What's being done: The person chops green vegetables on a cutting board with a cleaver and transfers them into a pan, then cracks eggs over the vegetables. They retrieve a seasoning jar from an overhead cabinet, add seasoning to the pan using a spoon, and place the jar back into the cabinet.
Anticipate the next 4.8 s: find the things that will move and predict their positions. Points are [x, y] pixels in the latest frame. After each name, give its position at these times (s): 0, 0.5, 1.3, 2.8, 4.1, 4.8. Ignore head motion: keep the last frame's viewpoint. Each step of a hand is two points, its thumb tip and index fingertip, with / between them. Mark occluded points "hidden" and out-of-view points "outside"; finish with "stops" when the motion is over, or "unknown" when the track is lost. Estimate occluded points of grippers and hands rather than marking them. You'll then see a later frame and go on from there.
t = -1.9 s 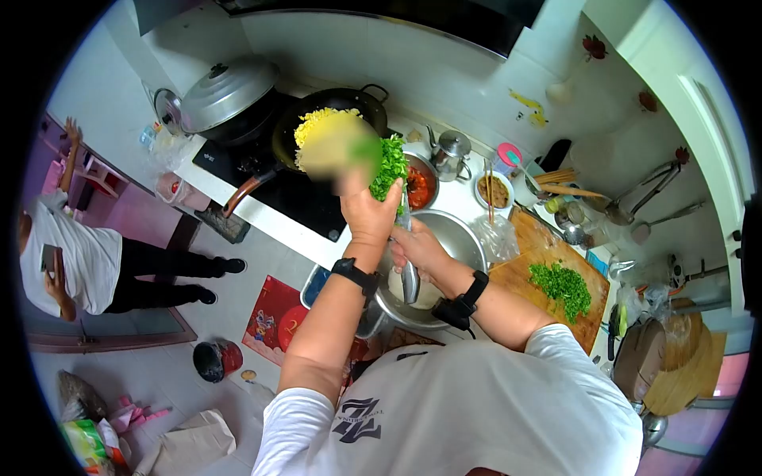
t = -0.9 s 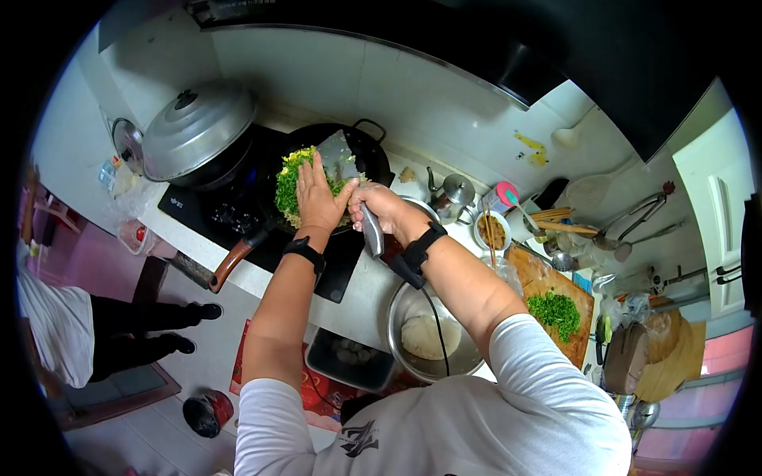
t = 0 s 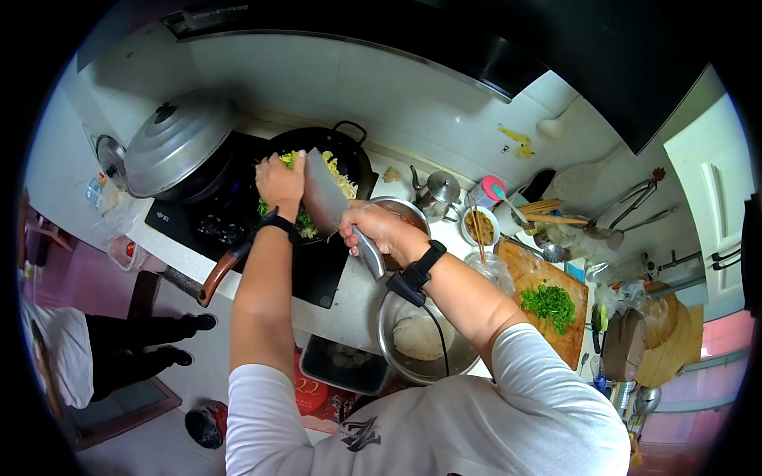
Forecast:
steel cleaver: [330, 200] [346, 183] [368, 165] [582, 330] [572, 305] [565, 310]
left hand: [301, 153]/[278, 156] [293, 168]/[288, 148] [312, 186]/[294, 181] [552, 347]/[548, 339] [570, 299]/[566, 282] [567, 306]/[568, 294]
right hand: [340, 225]/[342, 220] [353, 210]/[353, 204] [366, 194]/[369, 188] [579, 344]/[576, 344] [572, 319]/[568, 321] [560, 322]/[560, 322]

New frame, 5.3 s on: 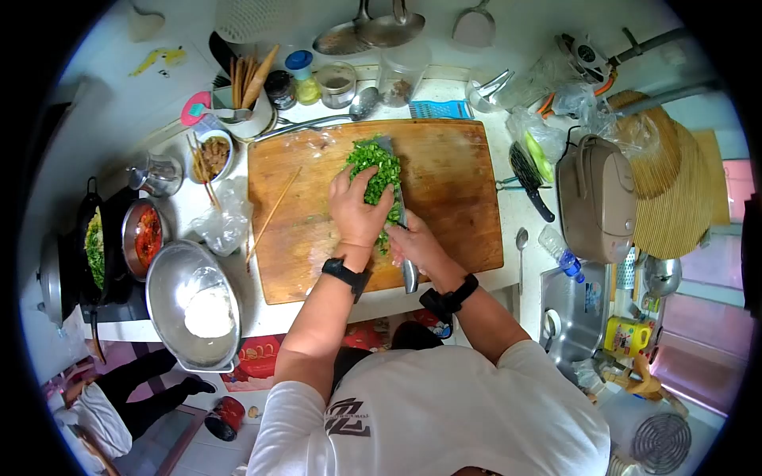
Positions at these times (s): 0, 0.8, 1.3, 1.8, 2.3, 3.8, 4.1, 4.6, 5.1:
steel cleaver: [398, 200] [363, 245] [360, 245] [344, 259] [284, 291] [93, 310] [78, 286] [71, 247] [59, 268]
bunch of chopped green vegetables: [376, 174] [331, 216] [320, 240] [284, 278] [205, 354] [45, 348] hidden [49, 323] [43, 342]
left hand: [386, 187]/[374, 169] [349, 229]/[340, 211] [344, 236]/[332, 218] [329, 250]/[314, 230] [265, 281]/[246, 265] [77, 281]/[72, 273] [70, 262]/[66, 255] [77, 258]/[71, 249] [77, 256]/[65, 249]
right hand: [386, 226]/[387, 225] [345, 265]/[348, 262] [345, 272]/[350, 271] [331, 289]/[338, 287] [280, 318]/[289, 315] [87, 308]/[89, 305] [76, 291]/[78, 287] [80, 265]/[85, 261] [67, 275]/[73, 285]

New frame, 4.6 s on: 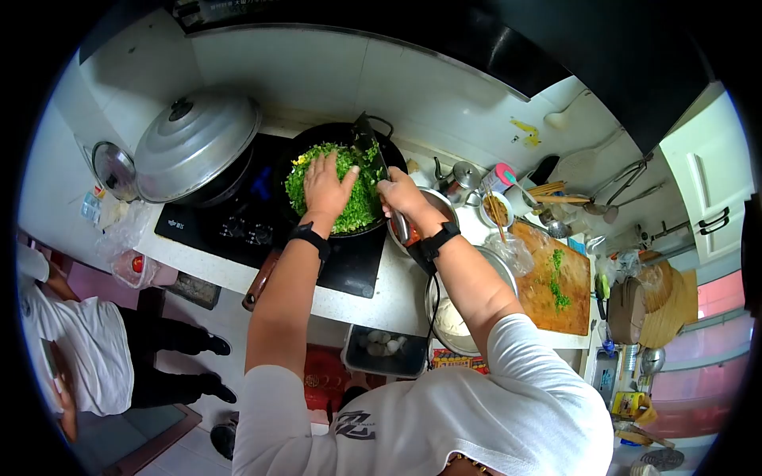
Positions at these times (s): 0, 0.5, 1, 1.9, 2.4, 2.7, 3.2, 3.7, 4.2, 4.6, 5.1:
steel cleaver: [374, 155] [366, 155] [371, 159] [368, 181] [374, 154] [393, 150] [409, 170] [543, 262] [583, 303] [585, 296] [577, 265]
left hand: [357, 170]/[331, 149] [377, 170]/[333, 140] [377, 162]/[336, 140] [326, 146]/[332, 153] [347, 159]/[350, 165] [344, 156]/[336, 163] [347, 180]/[338, 163] [300, 190]/[302, 179] [435, 383]/[441, 374] [520, 358]/[524, 355] [536, 315]/[537, 314]
right hand: [377, 183]/[379, 185] [384, 175]/[382, 193] [385, 187]/[383, 199] [387, 201]/[388, 205] [381, 171]/[381, 174] [393, 173]/[393, 177] [413, 199]/[409, 200] [539, 295]/[536, 287] [579, 325]/[579, 320] [584, 317]/[586, 314] [583, 285]/[584, 280]

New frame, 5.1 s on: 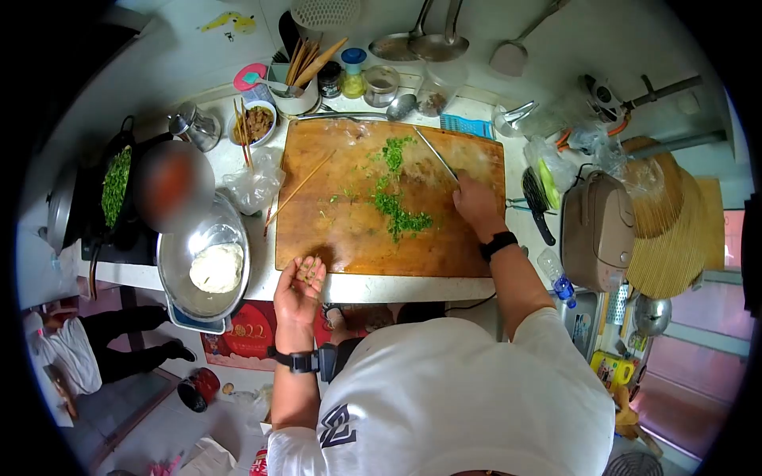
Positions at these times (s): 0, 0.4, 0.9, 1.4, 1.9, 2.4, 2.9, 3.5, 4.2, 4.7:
steel cleaver: [438, 156] [411, 144] [413, 169] [376, 182] [428, 177] [482, 227] [437, 228] [368, 201] [320, 250] [194, 308]
small bunch of chopped green vegetables: [394, 205] [394, 205] [395, 203] [399, 212] [395, 213] [395, 213] [396, 214] [362, 195] [314, 241] [192, 286]
left hand: [290, 263]/[298, 261] [300, 235]/[308, 232] [306, 214]/[310, 214] [318, 204]/[316, 198] [344, 190]/[337, 175] [343, 202]/[335, 185] [358, 197]/[347, 179] [368, 191]/[362, 174] [317, 252]/[313, 233] [187, 299]/[174, 286]
right hand: [458, 190]/[461, 182] [447, 170]/[448, 166] [449, 195]/[449, 191] [421, 189]/[418, 186] [465, 203]/[463, 197] [477, 253]/[475, 255] [435, 252]/[434, 257] [367, 228]/[365, 239] [322, 289]/[320, 300] [207, 332]/[215, 339]

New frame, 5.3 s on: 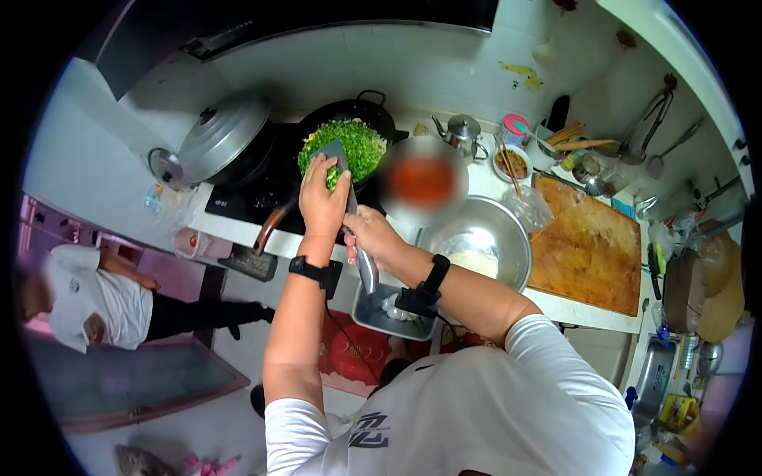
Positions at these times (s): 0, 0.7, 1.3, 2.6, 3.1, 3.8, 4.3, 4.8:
steel cleaver: [342, 178] [343, 119] [335, 125] [331, 133] [329, 136] [344, 132] [352, 136] [355, 128]
small bunch of chopped green vegetables: [332, 177] [339, 131] hidden hidden hidden hidden hidden hidden
left hand: [345, 174]/[334, 160] [331, 120]/[325, 119] [324, 114]/[297, 110] [312, 133]/[310, 130] [359, 131]/[318, 107] [317, 127]/[293, 117] [362, 127]/[331, 112] [311, 129]/[306, 134]
right hand: [342, 216]/[345, 223] [351, 132]/[350, 144] [343, 131]/[347, 152] [372, 150]/[374, 138] [357, 150]/[355, 139] [385, 151]/[384, 145] [382, 155]/[381, 148] [394, 159]/[401, 144]

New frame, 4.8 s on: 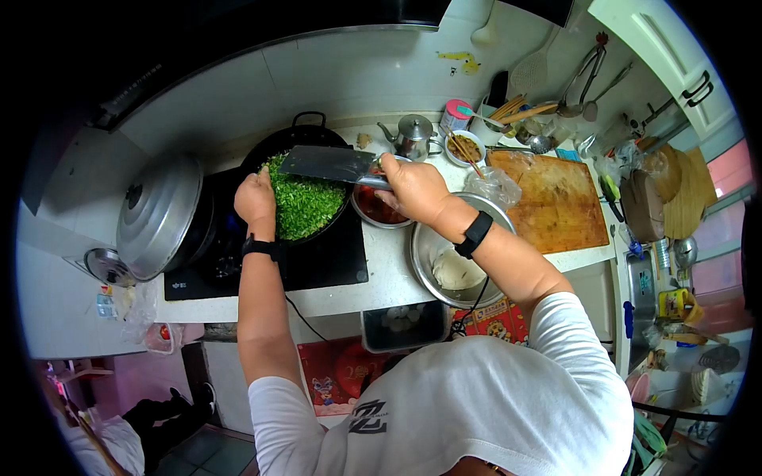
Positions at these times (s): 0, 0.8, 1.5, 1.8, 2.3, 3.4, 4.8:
steel cleaver: [331, 165] [321, 165] [372, 183] [478, 170] [597, 240] [570, 201] [558, 235]
left hand: [262, 176]/[258, 183] [266, 167]/[256, 170] [259, 172]/[250, 164] [246, 176]/[239, 165] [276, 229]/[286, 236] [539, 280]/[546, 290] [531, 211]/[520, 205]
right hand: [385, 190]/[390, 172] [370, 184]/[375, 184] [428, 211]/[423, 205] [509, 220]/[509, 214] [602, 271]/[596, 271] [583, 221]/[579, 225] [575, 260]/[571, 265]

